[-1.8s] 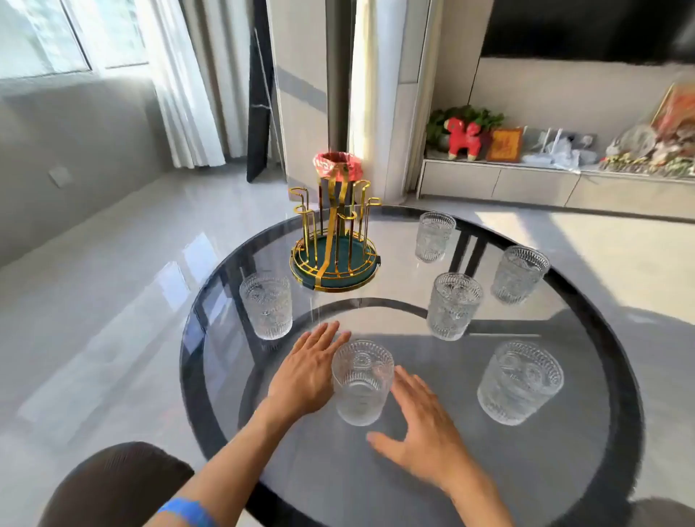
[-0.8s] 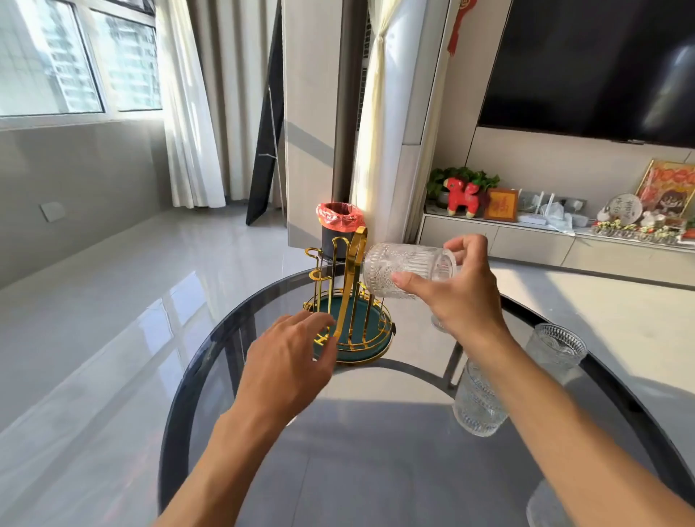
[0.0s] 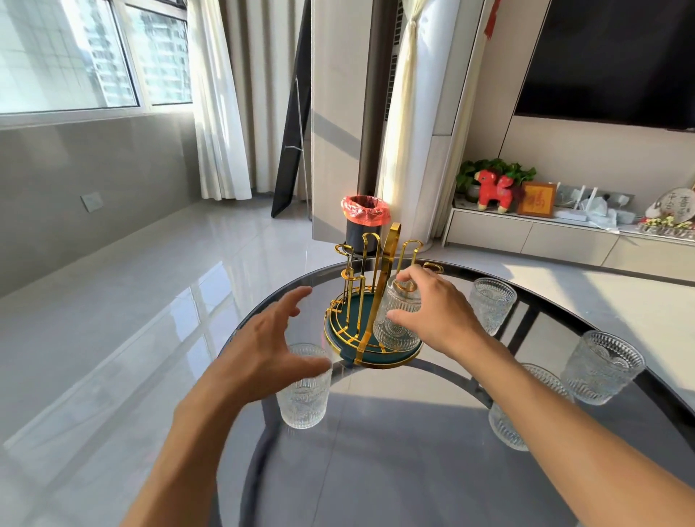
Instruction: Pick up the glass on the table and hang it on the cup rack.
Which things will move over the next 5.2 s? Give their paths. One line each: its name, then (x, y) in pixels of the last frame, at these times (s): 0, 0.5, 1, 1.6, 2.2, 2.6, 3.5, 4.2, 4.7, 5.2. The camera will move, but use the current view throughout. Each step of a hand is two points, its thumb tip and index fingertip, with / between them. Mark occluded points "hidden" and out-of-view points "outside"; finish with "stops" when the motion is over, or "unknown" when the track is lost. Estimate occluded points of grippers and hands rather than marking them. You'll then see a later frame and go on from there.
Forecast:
clear ribbed glass: (303, 388) (315, 370) (308, 318) (312, 264) (356, 298) stops
clear ribbed glass: (527, 407) (527, 407) (527, 407) (527, 407) (527, 407) (527, 407) (553, 411) (496, 298) (459, 248) (442, 286)
left hand: (331, 365)/(311, 294) (331, 365)/(299, 324) (308, 299)/(316, 300) (326, 270)/(283, 256) (373, 295)/(355, 267) (367, 299)/(357, 262) (568, 420)/(516, 340) (481, 330)/(465, 283) (411, 226)/(405, 239) (405, 223)/(405, 225)
right hand: (388, 311)/(398, 283) (340, 417)/(355, 369) (366, 315)/(364, 311) (401, 262)/(389, 224) (410, 265)/(391, 226) (422, 275)/(415, 238) outside/(616, 494) (498, 278)/(487, 281) (444, 254)/(462, 219) (428, 300)/(433, 264)

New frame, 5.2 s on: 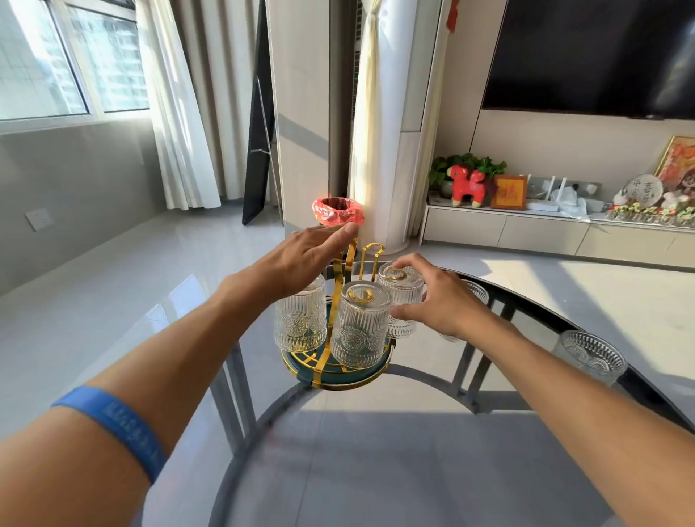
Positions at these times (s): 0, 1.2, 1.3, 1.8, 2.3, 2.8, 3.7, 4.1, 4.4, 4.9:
clear ribbed glass: hidden outside (500, 498) (286, 278) (280, 232) (286, 268) stops
left hand: (352, 227)/(359, 229) (474, 499)/(479, 526) (427, 442)/(447, 469) (269, 255)/(263, 246) (297, 228)/(270, 200) (305, 267)/(292, 264) (306, 276)/(326, 280) (307, 288)/(319, 284) (459, 429)/(467, 411) (483, 451)/(464, 399)
right hand: (389, 312)/(393, 270) outside/(519, 498) (488, 500)/(482, 434) (374, 290)/(367, 278) (340, 244)/(335, 233) (341, 241)/(334, 228) (341, 245)/(333, 227) (380, 269)/(370, 242) (504, 381)/(494, 359) (558, 405)/(611, 381)

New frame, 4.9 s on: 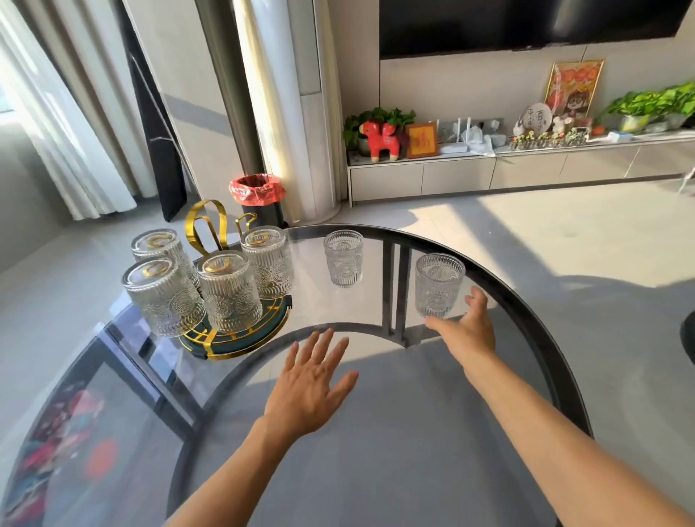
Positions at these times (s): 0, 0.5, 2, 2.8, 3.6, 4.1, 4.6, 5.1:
clear ribbed glass: (438, 285) (405, 296) (241, 232) (255, 218) stops
clear ribbed glass: (344, 258) (344, 258) (344, 258) (344, 258) (362, 269) (103, 185) (169, 180) (211, 223)
left hand: (354, 370)/(345, 333) (352, 371)/(344, 338) (183, 193)/(194, 216) (355, 302)/(332, 261) (377, 288)/(345, 271) (102, 176)/(55, 164) (185, 177)/(150, 145) (205, 229)/(210, 207)
right hand: (423, 319)/(465, 289) (392, 316)/(419, 295) (235, 235)/(238, 214) (383, 291)/(383, 277) (393, 267)/(402, 241) (203, 222)/(192, 214) (197, 231)/(181, 209) (197, 236)/(181, 205)

